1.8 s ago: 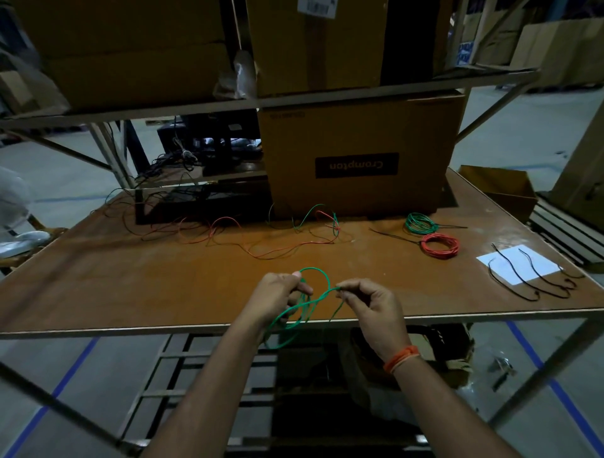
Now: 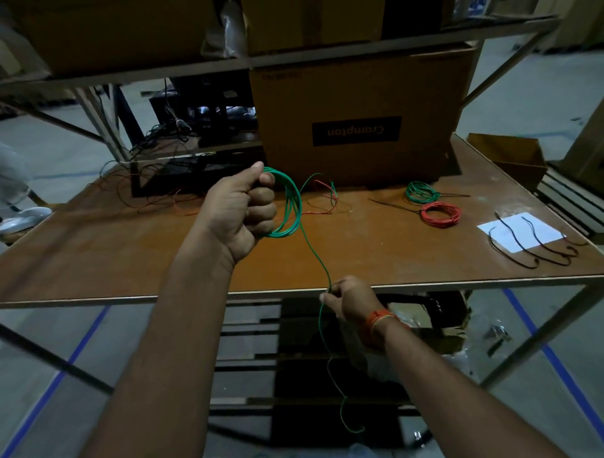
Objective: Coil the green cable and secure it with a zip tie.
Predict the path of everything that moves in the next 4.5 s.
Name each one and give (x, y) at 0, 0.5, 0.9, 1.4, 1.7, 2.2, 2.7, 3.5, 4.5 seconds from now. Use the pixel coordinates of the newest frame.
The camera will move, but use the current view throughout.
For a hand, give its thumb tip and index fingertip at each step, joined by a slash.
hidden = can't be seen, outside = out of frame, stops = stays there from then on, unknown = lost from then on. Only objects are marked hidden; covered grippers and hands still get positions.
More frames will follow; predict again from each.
green cable: (282, 202) (293, 208) (302, 214) (315, 221) (308, 231) (320, 235) (312, 234) (289, 229) (306, 248)

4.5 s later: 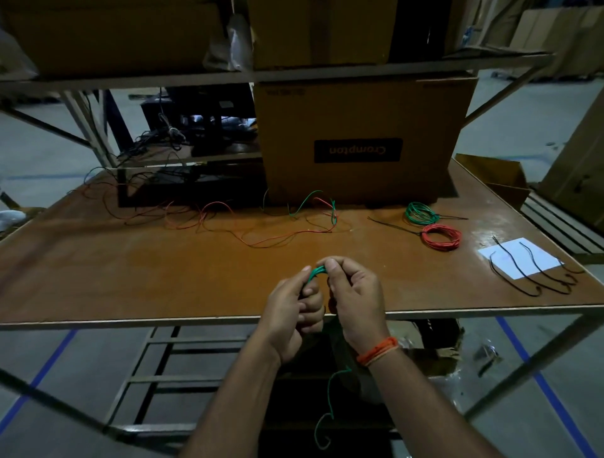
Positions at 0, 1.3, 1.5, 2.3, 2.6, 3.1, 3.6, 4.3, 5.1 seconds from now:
green cable: (316, 276) (233, 274) (217, 271) (341, 302) (347, 307) (273, 279) (304, 302) (310, 300) (270, 276)
left hand: (308, 267)/(306, 293) (207, 252)/(201, 268) (189, 252)/(182, 266) (333, 262)/(338, 298) (325, 272)/(329, 296) (239, 259)/(252, 267) (294, 277)/(306, 298) (291, 267)/(300, 292) (240, 258)/(245, 265)
right hand: (331, 260)/(318, 267) (276, 325)/(279, 306) (310, 318)/(307, 312) (349, 270)/(348, 262) (351, 281)/(338, 291) (348, 334)/(332, 324) (318, 313)/(310, 299) (326, 270)/(314, 287) (340, 310)/(341, 306)

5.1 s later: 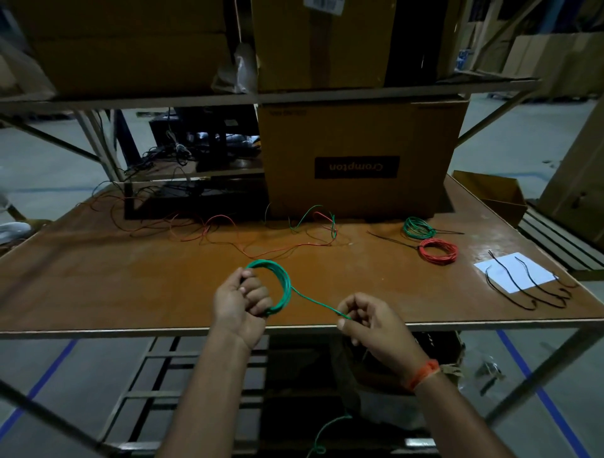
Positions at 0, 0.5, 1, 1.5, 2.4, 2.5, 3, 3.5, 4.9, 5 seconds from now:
green cable: (271, 286) (296, 297) (277, 283) (310, 308) (304, 295) (304, 293) (315, 296) (260, 281) (316, 308) (313, 305)
left hand: (242, 269)/(247, 276) (277, 268)/(285, 287) (253, 263)/(265, 271) (307, 280)/(311, 301) (282, 263)/(288, 283) (283, 262)/(291, 283) (302, 275)/(313, 287) (236, 269)/(238, 272) (295, 279)/(301, 297) (290, 278)/(294, 293)
right hand: (338, 320)/(339, 316) (376, 281)/(368, 273) (330, 348)/(326, 350) (324, 296)/(327, 285) (327, 274)/(314, 263) (317, 275)/(302, 274) (324, 280)/(310, 273) (333, 325)/(330, 321) (326, 280)/(326, 288) (330, 281)/(328, 290)

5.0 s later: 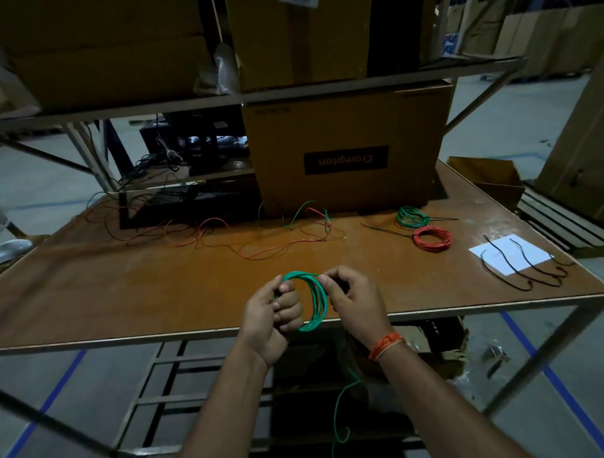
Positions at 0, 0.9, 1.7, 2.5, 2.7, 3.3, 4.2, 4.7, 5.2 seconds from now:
green cable: (306, 300) (274, 288) (310, 308) (277, 287) (285, 285) (306, 302) (269, 269) (306, 295) (308, 300)
left hand: (281, 275)/(285, 290) (252, 268)/(266, 279) (302, 277)/(302, 301) (257, 264)/(271, 278) (269, 267)/(284, 284) (296, 276)/(303, 294) (246, 242)/(248, 254) (297, 255)/(297, 275) (293, 268)/(298, 285)
right hand: (321, 276)/(320, 284) (302, 312)/(300, 312) (315, 277)/(310, 270) (311, 334)/(300, 326) (307, 327)/(285, 316) (317, 287)/(320, 280) (331, 314)/(337, 330) (309, 276)/(302, 255) (313, 277)/(312, 279)

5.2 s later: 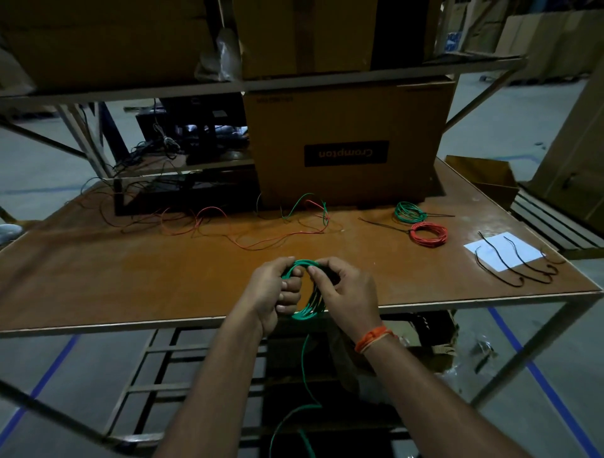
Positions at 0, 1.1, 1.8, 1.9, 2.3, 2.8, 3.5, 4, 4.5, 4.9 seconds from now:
green cable: (306, 289) (306, 284) (320, 283) (325, 281) (329, 283) (252, 272) (292, 297) (251, 285) (237, 288) (247, 290)
left hand: (292, 258)/(297, 274) (302, 258)/(305, 281) (301, 260)/(312, 283) (308, 265)/(321, 287) (325, 276)/(333, 293) (226, 260)/(239, 268) (266, 269)/(278, 287) (228, 266)/(238, 277) (222, 270)/(227, 279) (228, 276)/(242, 285)
right hand: (312, 267)/(311, 268) (307, 287)/(310, 285) (330, 256)/(319, 277) (339, 253)/(331, 284) (347, 255)/(340, 290) (315, 320)/(316, 317) (312, 274)/(305, 272) (266, 340)/(258, 336) (249, 319)/(246, 317) (236, 314)/(238, 315)

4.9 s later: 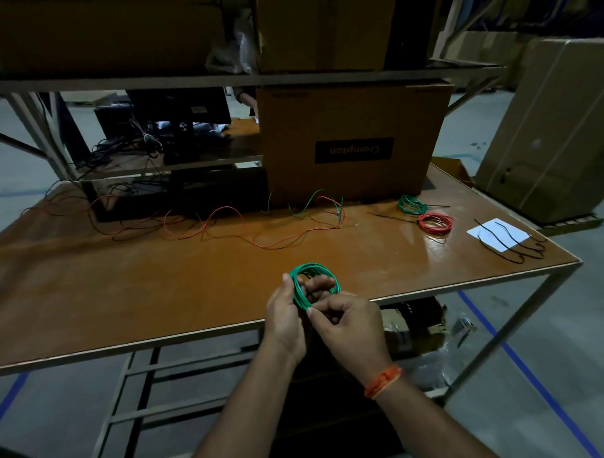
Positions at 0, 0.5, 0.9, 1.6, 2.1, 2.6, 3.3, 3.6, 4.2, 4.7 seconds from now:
green cable: (314, 286) (328, 280) (389, 289) (441, 253) (439, 249) (442, 248) (456, 248) stops
black zip tie: (492, 250) (492, 250) (492, 250) (492, 250) (492, 250) (492, 250) (486, 245) (479, 247) (508, 215) (502, 224)
left hand: (286, 274)/(307, 281) (301, 261)/(313, 277) (374, 255)/(380, 272) (431, 241)/(432, 243) (432, 234)/(433, 237) (438, 234)/(441, 236) (450, 233)/(451, 235) stops
right hand: (309, 311)/(310, 312) (337, 291)/(335, 291) (393, 257)/(379, 250) (454, 237)/(447, 234) (444, 237)/(442, 230) (450, 238)/(447, 233) (489, 245)/(491, 246) (491, 251)/(486, 247) (501, 217)/(500, 219) (496, 229)/(498, 226)

